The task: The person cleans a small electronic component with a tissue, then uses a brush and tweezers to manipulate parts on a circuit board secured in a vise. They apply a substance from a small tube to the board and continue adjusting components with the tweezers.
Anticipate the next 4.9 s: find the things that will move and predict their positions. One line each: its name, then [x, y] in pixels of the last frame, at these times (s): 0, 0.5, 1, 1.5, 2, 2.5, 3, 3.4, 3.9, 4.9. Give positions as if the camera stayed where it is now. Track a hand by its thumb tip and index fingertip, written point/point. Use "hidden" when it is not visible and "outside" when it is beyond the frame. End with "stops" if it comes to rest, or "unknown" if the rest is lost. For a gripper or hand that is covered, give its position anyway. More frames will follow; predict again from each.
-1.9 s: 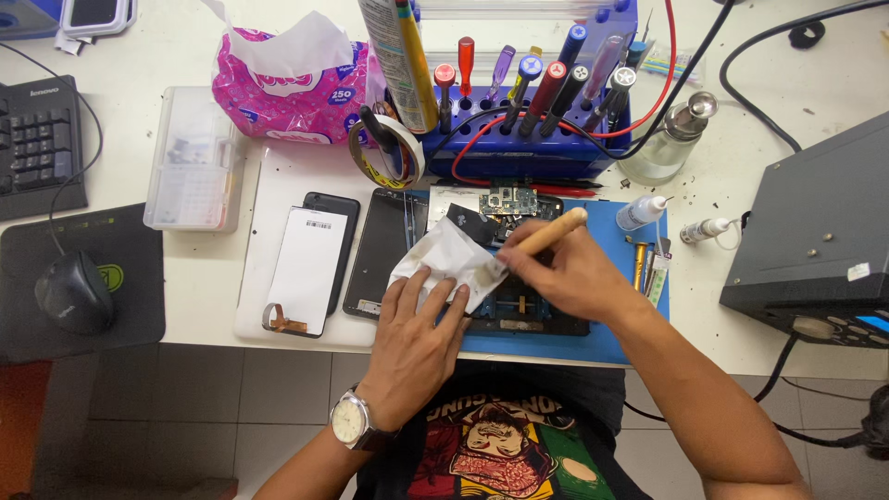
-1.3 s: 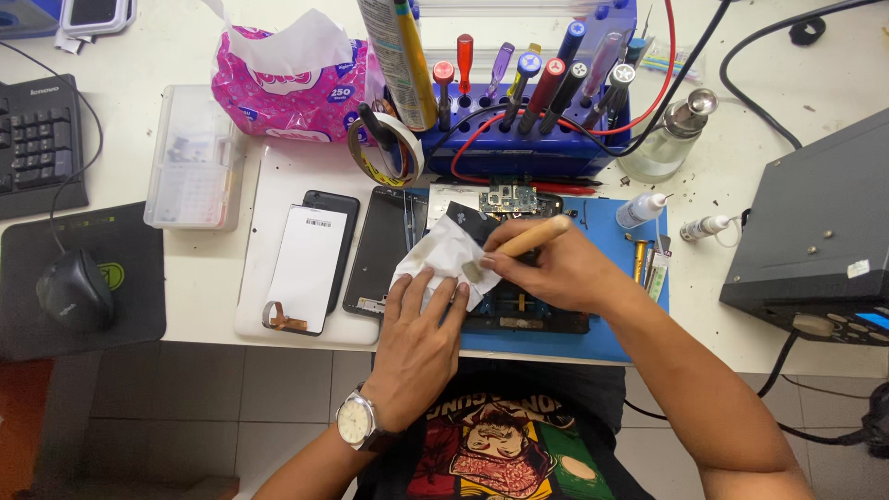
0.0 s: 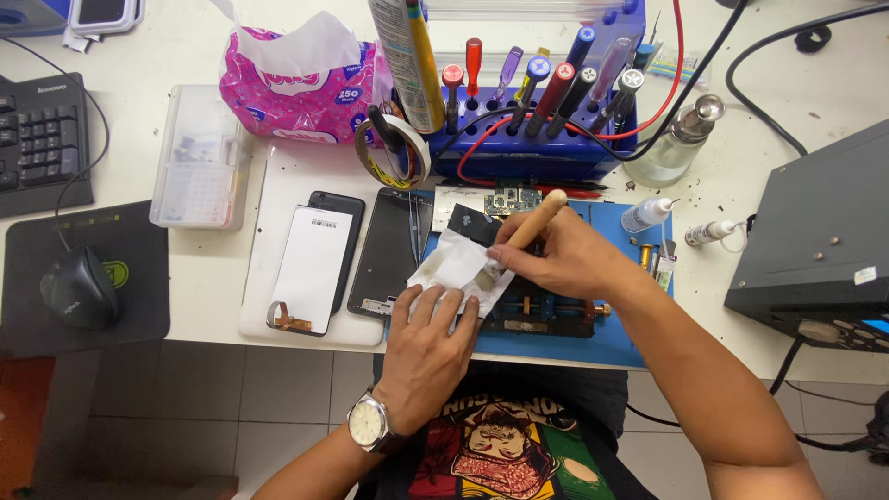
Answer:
white tissue: [458, 269] [460, 270] [461, 266] [365, 245] [389, 253] [393, 248] [423, 244] [488, 223] [445, 198] [453, 223]
wooden-handled brush: [522, 237] [524, 230] [541, 210] [628, 224] [555, 235] [472, 287] [551, 244] [568, 261] [520, 250] [631, 216]
left hand: [474, 319]/[476, 298] [475, 319]/[474, 300] [471, 309]/[473, 294] [312, 271]/[313, 267] [349, 266]/[344, 241] [359, 273]/[358, 263] [388, 263]/[392, 253] [458, 249]/[462, 236] [412, 219]/[415, 204] [446, 255]/[455, 251]
right hand: [490, 252]/[498, 262] [488, 247]/[493, 252] [503, 219]/[510, 224] [593, 219]/[579, 219] [543, 252]/[531, 252] [475, 301]/[472, 274] [531, 262]/[542, 271] [558, 275]/[566, 284] [508, 265]/[514, 278] [584, 217]/[562, 213]

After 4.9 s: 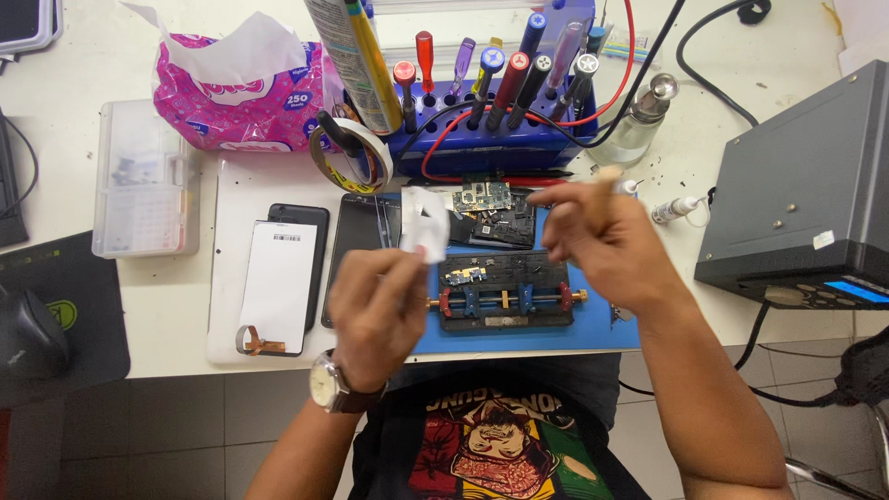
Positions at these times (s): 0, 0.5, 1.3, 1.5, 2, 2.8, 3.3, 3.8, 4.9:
white tissue: [424, 229] [470, 271] [472, 271] [474, 271] [456, 232] [365, 228] [463, 229] [466, 229] [466, 237]
wooden-handled brush: [600, 206] [538, 242] [538, 238] [548, 239] [640, 229] [471, 275] [527, 205] [522, 204] [531, 234]
small blue circuit board: [465, 275] [465, 275] [465, 275] [465, 275] [465, 275] [469, 240] [471, 220] hidden hidden
left hand: [419, 263]/[428, 258] [483, 336]/[456, 290] [484, 338]/[460, 287] [475, 331]/[457, 286] [415, 251]/[422, 240] [328, 255]/[344, 258] [436, 239]/[462, 221] [463, 228]/[467, 209] [456, 216]/[465, 220]
right hand: [555, 211]/[533, 207] [487, 240]/[496, 260] [486, 236]/[508, 260] [495, 236]/[509, 251] [627, 200]/[586, 232] [488, 281]/[482, 279] [477, 232]/[481, 232] [472, 219]/[479, 223] [480, 247]/[470, 236]

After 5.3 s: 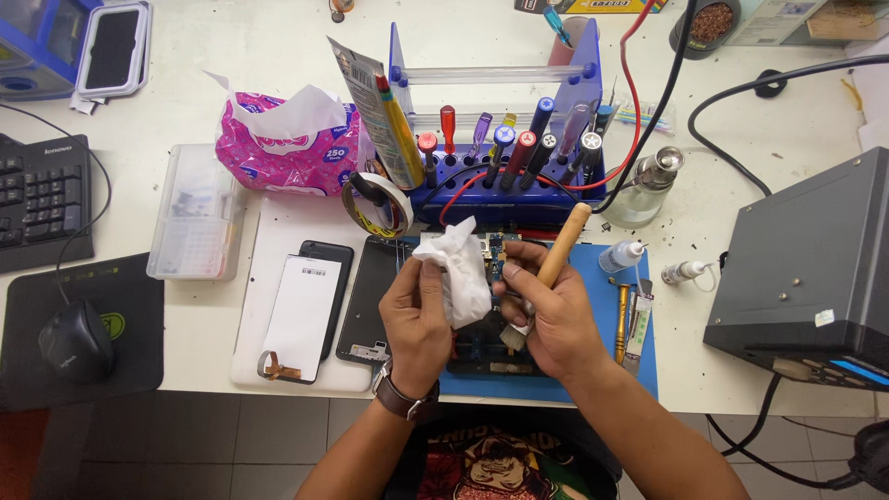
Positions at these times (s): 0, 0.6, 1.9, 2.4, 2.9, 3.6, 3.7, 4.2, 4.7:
white tissue: [460, 275] [471, 272] [430, 277] [436, 302] [436, 289] [447, 304] [448, 304] [454, 303] hidden
wooden-handled brush: [547, 276] [552, 283] [550, 325] [568, 298] [560, 298] [558, 288] [537, 304] [554, 307] [595, 316]
small blue circuit board: [497, 258] [470, 257] [485, 279] [490, 278] [483, 282] [490, 299] [490, 299] [498, 302] [538, 300]
left hand: [425, 268]/[446, 262] [468, 264]/[467, 285] [422, 269]/[410, 239] [451, 281]/[464, 266] [461, 272]/[470, 264] [475, 282]/[478, 283] [476, 282]/[479, 281] [483, 283]/[485, 283] [486, 304]/[461, 310]
right hand: [506, 269]/[503, 248] [503, 271]/[494, 259] [497, 306]/[499, 292] [509, 299]/[512, 289] [503, 304]/[506, 292] [511, 299]/[517, 276] [500, 316]/[503, 300] [510, 312]/[510, 318] [558, 315]/[556, 331]

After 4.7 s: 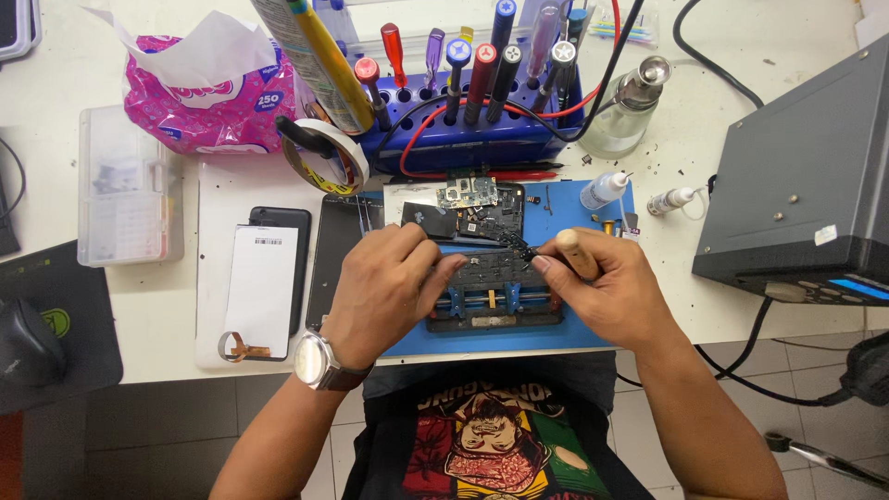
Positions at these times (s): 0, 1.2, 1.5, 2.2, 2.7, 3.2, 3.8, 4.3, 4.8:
white tissue: hidden [404, 279] [406, 282] [381, 258] [377, 257] [384, 260] [386, 261] [386, 262] [374, 262]
wooden-handled brush: [578, 257] [518, 275] [514, 277] [461, 292] [464, 292] [457, 298] [467, 301] [468, 302] [492, 278]
small blue circuit board: [517, 246] [470, 267] [466, 270] [442, 303] [442, 304] [437, 285] [440, 288] stops
left hand: [460, 256]/[434, 265] [442, 304]/[431, 277] [440, 315]/[431, 287] [442, 322]/[420, 283] [450, 324]/[426, 272] [443, 317]/[431, 275] [438, 315]/[431, 273] [435, 319]/[428, 275] [406, 289]/[385, 288]
right hand: [539, 260]/[538, 277] [506, 279]/[506, 293] [501, 281]/[499, 293] [472, 308]/[468, 308] [475, 301]/[467, 302] [453, 308]/[445, 271] [469, 308]/[454, 285] [469, 306]/[458, 286] [485, 295]/[478, 253]

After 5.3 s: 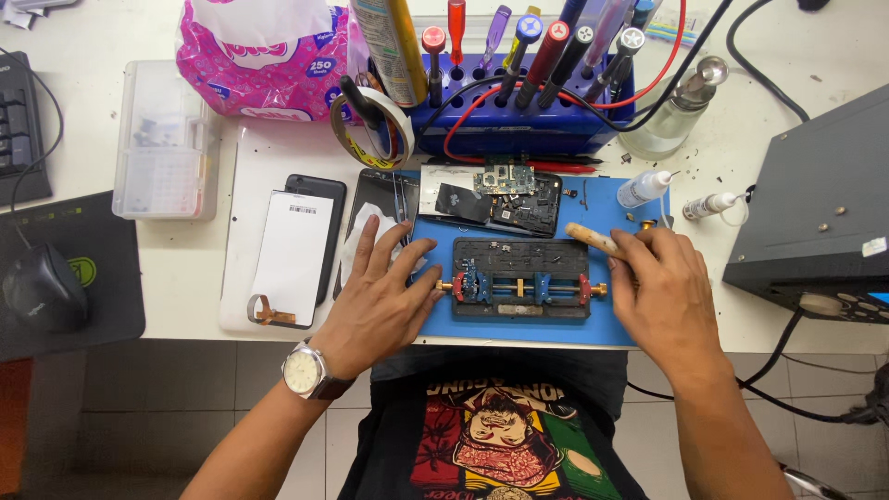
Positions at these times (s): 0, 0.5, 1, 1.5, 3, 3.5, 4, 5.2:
wooden-handled brush: [611, 250] [630, 256] stops
right hand: [614, 261]/[614, 238] [511, 294]/[512, 256] [472, 305]/[470, 262] [469, 304]/[471, 262] [468, 293]/[471, 259] stops

